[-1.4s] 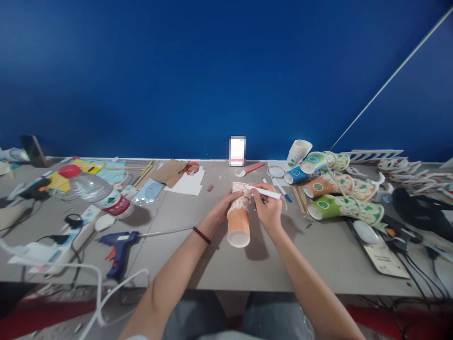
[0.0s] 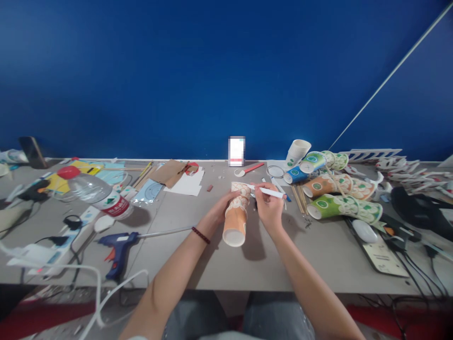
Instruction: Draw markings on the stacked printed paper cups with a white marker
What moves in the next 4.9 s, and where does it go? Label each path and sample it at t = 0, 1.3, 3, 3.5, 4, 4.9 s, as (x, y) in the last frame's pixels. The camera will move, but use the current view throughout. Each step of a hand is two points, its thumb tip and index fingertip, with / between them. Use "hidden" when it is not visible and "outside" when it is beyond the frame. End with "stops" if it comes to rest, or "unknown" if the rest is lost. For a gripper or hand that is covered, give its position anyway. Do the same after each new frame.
left hand: (242, 192)/(245, 191) (246, 194)/(252, 197) unknown

